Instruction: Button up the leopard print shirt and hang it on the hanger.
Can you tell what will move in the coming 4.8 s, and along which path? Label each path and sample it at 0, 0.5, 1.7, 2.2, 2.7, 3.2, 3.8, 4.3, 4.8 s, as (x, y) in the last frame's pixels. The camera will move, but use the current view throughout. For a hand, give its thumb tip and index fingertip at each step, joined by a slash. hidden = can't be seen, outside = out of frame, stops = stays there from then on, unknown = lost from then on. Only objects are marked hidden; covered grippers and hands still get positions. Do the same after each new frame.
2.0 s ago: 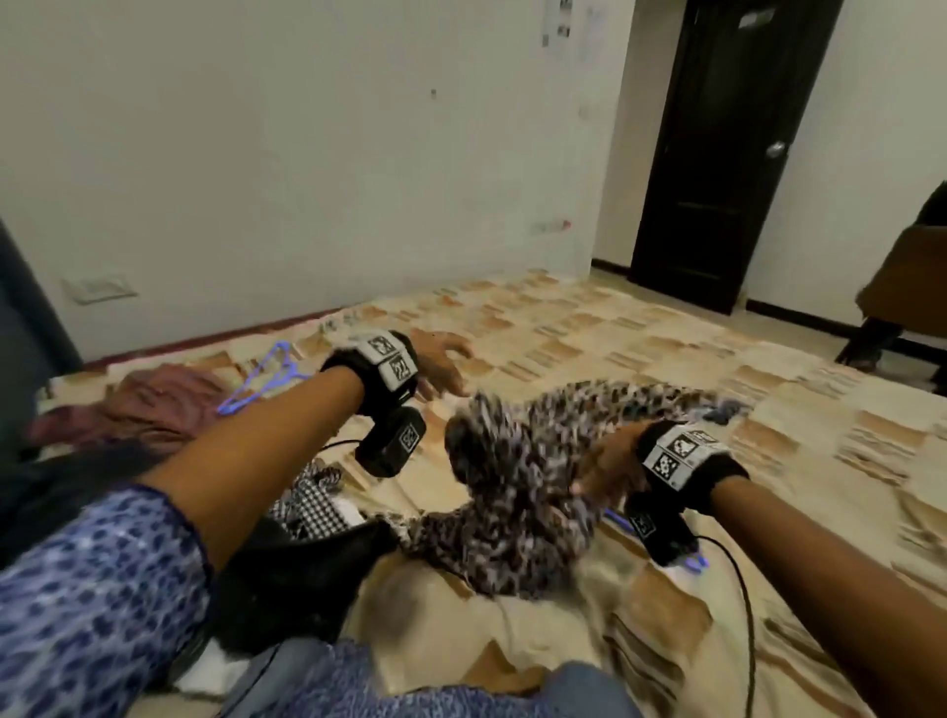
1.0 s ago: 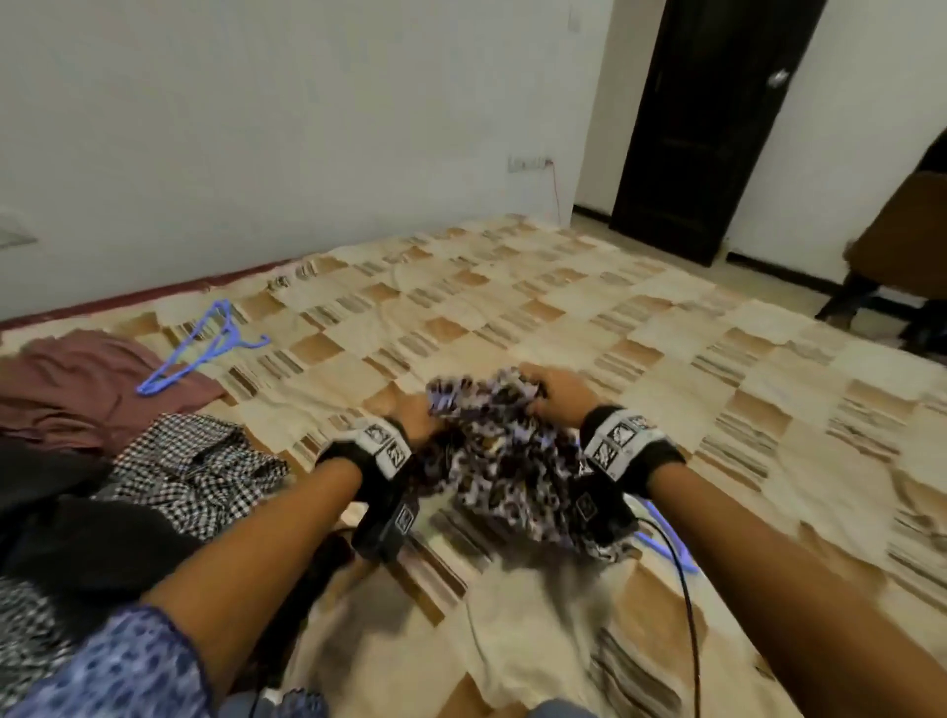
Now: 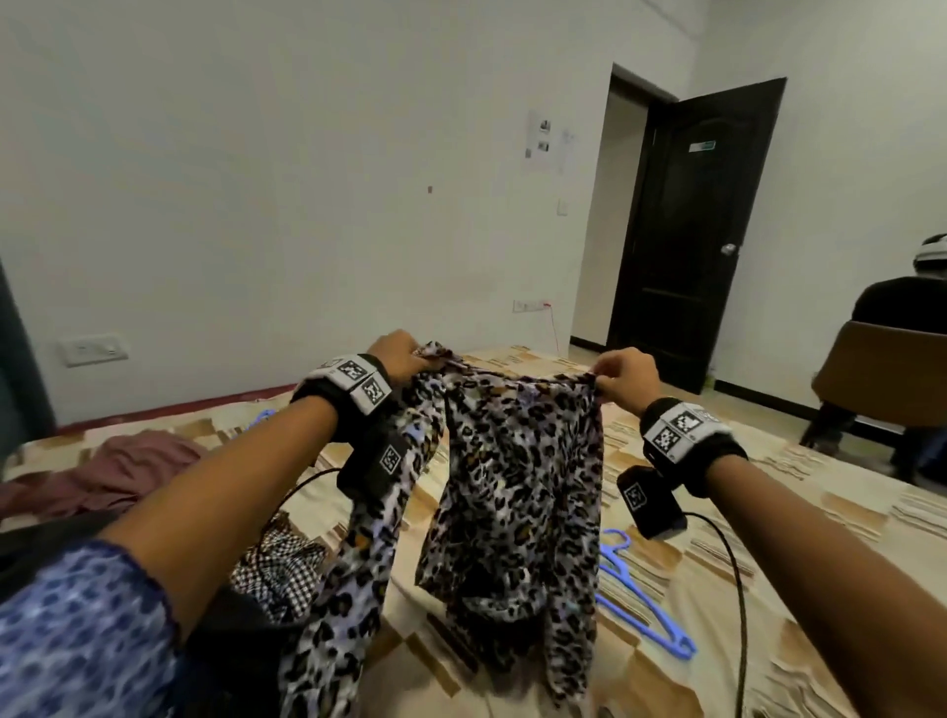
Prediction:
leopard print shirt: (511, 503) (513, 527) (523, 581) (492, 499) (441, 519) (398, 531) (481, 399) (445, 481) (456, 613)
left hand: (443, 363)/(406, 363) (421, 409)/(430, 411) (541, 449)/(541, 440) (452, 342)/(449, 334) (410, 299)/(408, 301) (393, 302)/(393, 304) (345, 270)/(340, 250) (327, 283)/(326, 277) (399, 468)/(379, 475)
right hand: (602, 380)/(591, 380) (574, 418)/(569, 417) (522, 486)/(525, 470) (564, 447)/(574, 456) (593, 407)/(588, 406) (410, 489)/(420, 468) (578, 295)/(577, 282) (596, 336)/(597, 331) (564, 507)/(570, 508)

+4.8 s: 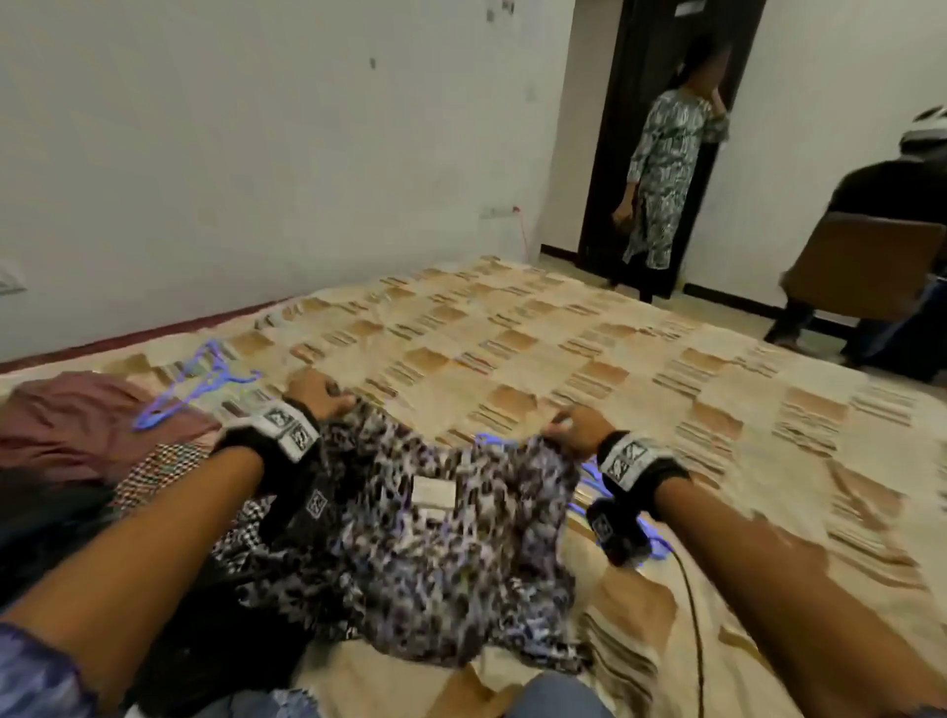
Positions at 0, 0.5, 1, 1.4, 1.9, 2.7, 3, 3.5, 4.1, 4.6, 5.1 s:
leopard print shirt: (432, 548) (454, 600) (430, 569) (398, 570) (406, 574) (377, 561) (388, 564) (348, 570) (360, 562) (372, 534) (396, 526)
blue plastic hanger: (589, 481) (565, 454) (515, 376) (486, 415) (463, 445) (373, 434) (361, 435) (300, 532) (274, 519) (300, 418) (307, 395)
left hand: (356, 400)/(331, 412) (388, 478)/(372, 473) (357, 413)/(353, 418) (315, 375)/(308, 388) (317, 360)/(309, 371) (347, 401)/(320, 423) (318, 394)/(327, 388) (226, 476)/(246, 472) (203, 489)/(212, 487) (239, 403)/(248, 404) (226, 370)/(245, 365)
right hand: (544, 429)/(550, 428) (614, 514)/(624, 499) (568, 395)/(561, 422) (575, 384)/(565, 420) (550, 387)/(542, 423) (481, 389)/(475, 427) (471, 399)/(466, 436) (393, 565)/(402, 586) (362, 522)/(370, 512) (452, 414)/(431, 400) (516, 408)/(497, 410)

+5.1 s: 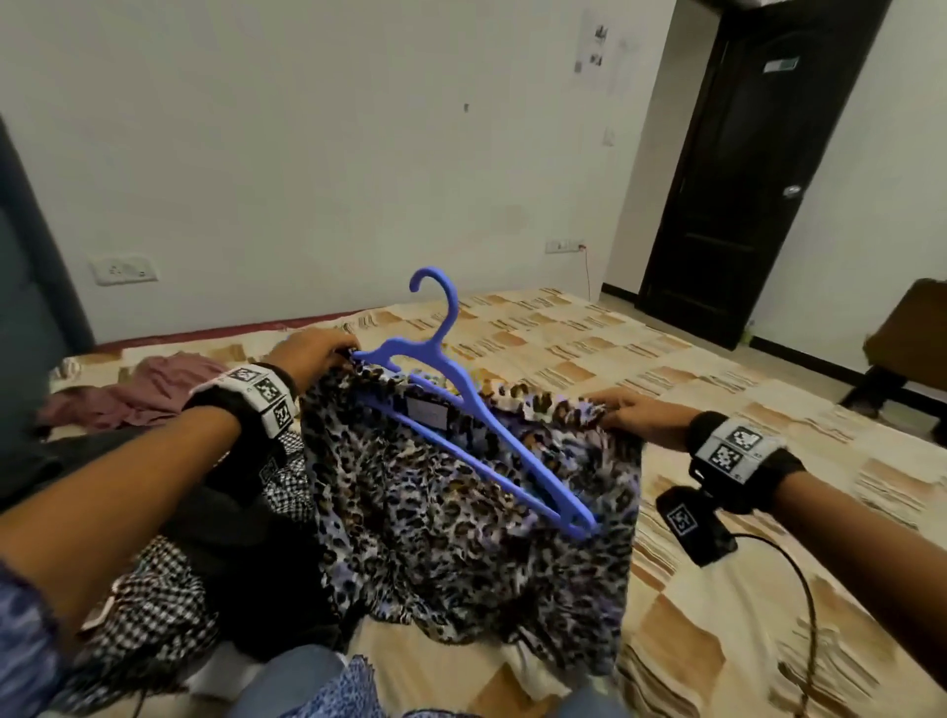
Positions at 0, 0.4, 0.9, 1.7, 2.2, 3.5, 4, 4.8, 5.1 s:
leopard print shirt: (466, 518) (473, 518) (477, 519) (472, 504) (474, 508) (486, 526) (473, 489) (497, 491) (499, 494)
blue plastic hanger: (432, 385) (444, 360) (462, 365) (492, 351) (504, 359) (495, 372) (486, 333) (515, 331) (548, 335)
left hand: (340, 361)/(354, 360) (342, 356)/(353, 351) (366, 358)/(361, 345) (399, 340)/(399, 324) (451, 337)/(448, 329) (429, 350)/(438, 338) (422, 323)/(416, 315) (452, 293)/(456, 284) (492, 271)/(488, 259)
right hand: (587, 427)/(568, 427) (574, 462)/(607, 450) (581, 431)/(584, 419) (540, 297)/(538, 296) (528, 304)/(520, 304) (549, 306)/(546, 309) (565, 332)/(578, 351) (542, 246)/(537, 257) (557, 254)/(547, 263)

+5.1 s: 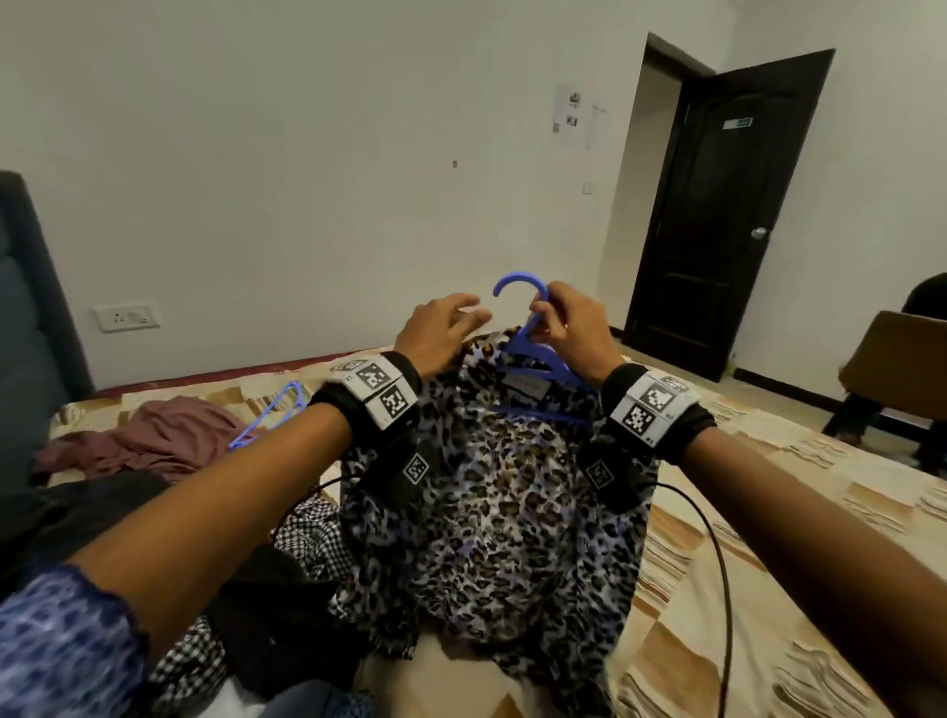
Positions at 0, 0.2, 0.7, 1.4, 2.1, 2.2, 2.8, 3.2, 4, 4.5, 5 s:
leopard print shirt: (496, 518) (501, 520) (489, 481) (577, 464) (529, 627) (532, 632) (533, 632) (533, 626) (513, 613) (510, 611) (503, 609)
blue plastic hanger: (536, 370) (537, 368) (498, 328) (584, 304) (528, 548) (526, 552) stops
left hand: (484, 316)/(480, 305) (449, 360)/(453, 347) (413, 322)/(416, 325) (503, 323)/(499, 312) (475, 548)/(467, 538) (478, 555)/(476, 552) (512, 565)/(498, 562) (504, 552)/(496, 551) (493, 599)/(499, 592) (506, 581)/(504, 580) (497, 572)/(499, 572)
right hand: (540, 300)/(532, 308) (544, 291)/(538, 300) (603, 366)/(608, 384) (730, 344)/(730, 335) (598, 564)/(602, 563) (600, 574)/(608, 561) (554, 578)/(573, 573) (574, 556)/(569, 551) (508, 581)/(509, 593) (509, 582)/(513, 577) (506, 577)/(505, 572)

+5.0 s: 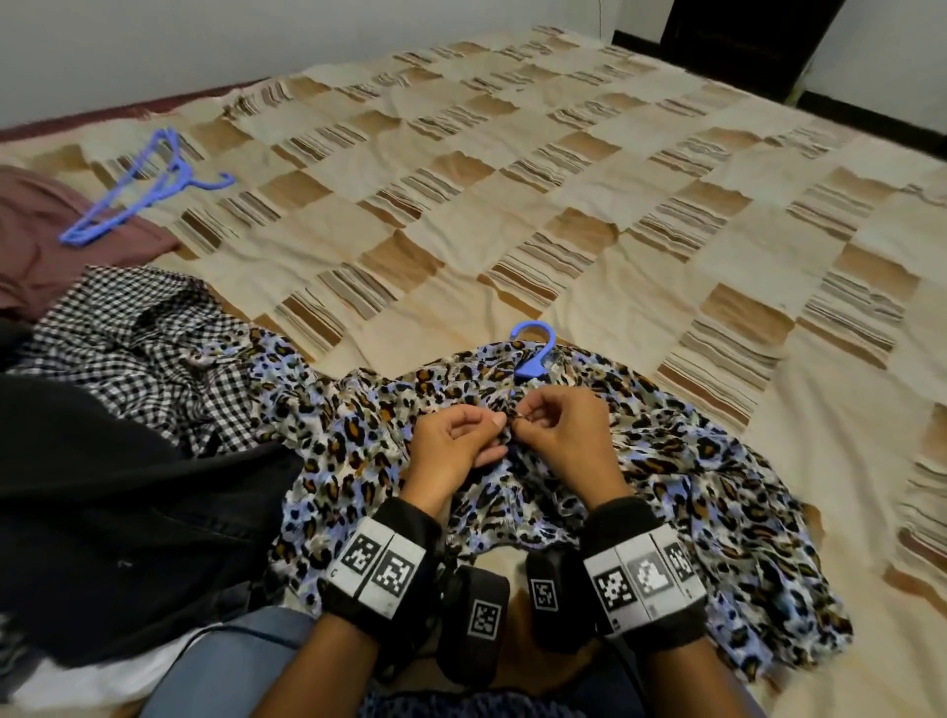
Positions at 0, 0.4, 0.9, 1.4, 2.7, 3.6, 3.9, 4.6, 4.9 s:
leopard print shirt: (511, 474) (514, 481) (512, 485) (515, 482) (518, 482) (525, 473) (522, 477) (571, 389) (571, 263)
blue plastic hanger: (530, 370) (530, 370) (530, 370) (530, 370) (530, 370) (530, 370) (522, 380) outside hidden
left hand: (500, 420)/(504, 420) (491, 410)/(495, 416) (499, 416)/(508, 420) (500, 423)/(509, 423) (497, 410)/(509, 418) (475, 395)/(480, 388) (492, 350)/(477, 333) outside/(400, 62) unknown
right hand: (514, 422)/(513, 418) (522, 411)/(524, 404) (510, 414)/(522, 404) (519, 407)/(539, 382) (519, 421)/(541, 384) (567, 353)/(573, 339) (536, 339)/(551, 342) outside unknown

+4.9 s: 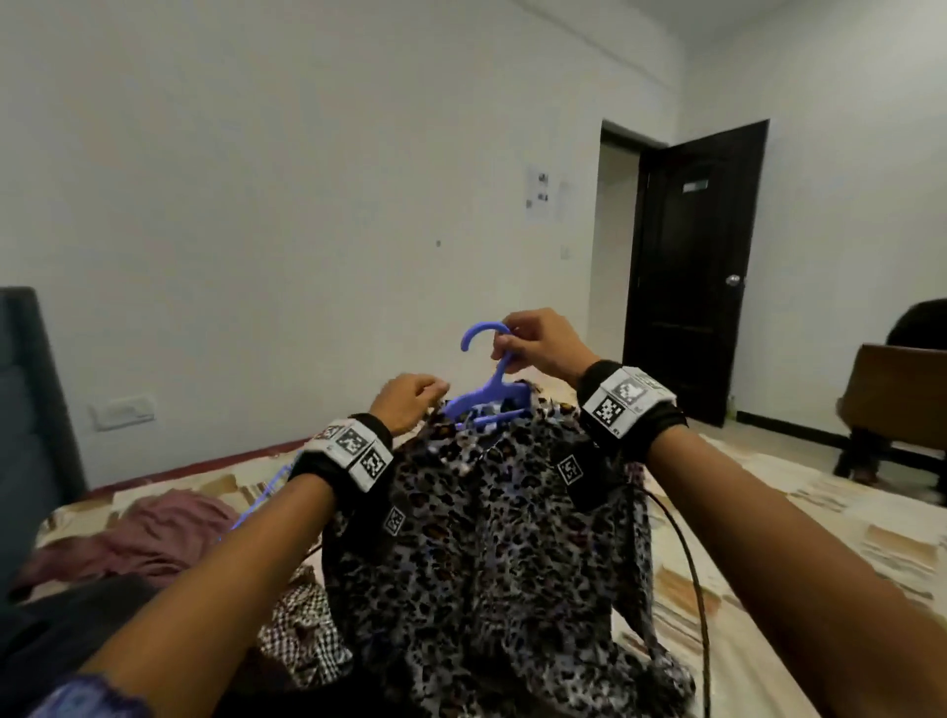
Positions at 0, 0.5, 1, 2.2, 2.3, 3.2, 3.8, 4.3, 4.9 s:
leopard print shirt: (496, 548) (501, 526) (485, 526) (500, 513) (500, 490) (525, 564) (539, 689) (533, 717) (527, 698)
blue plastic hanger: (491, 403) (474, 340) (479, 332) (494, 309) (506, 289) (530, 373) (534, 544) stops
left hand: (444, 385)/(439, 409) (421, 364)/(416, 369) (428, 353)/(412, 355) (385, 343)/(387, 339) (391, 315)/(392, 312) (391, 434)/(362, 421) (516, 640)/(514, 625) (515, 647)/(518, 656) (512, 624)/(513, 625)
right hand: (501, 339)/(496, 344) (533, 265)/(527, 267) (533, 364)/(533, 354) (600, 355)/(604, 356) (636, 355)/(638, 355) (650, 439)/(657, 442) (608, 604)/(621, 606) (530, 625)/(540, 617) (543, 613)/(542, 624)

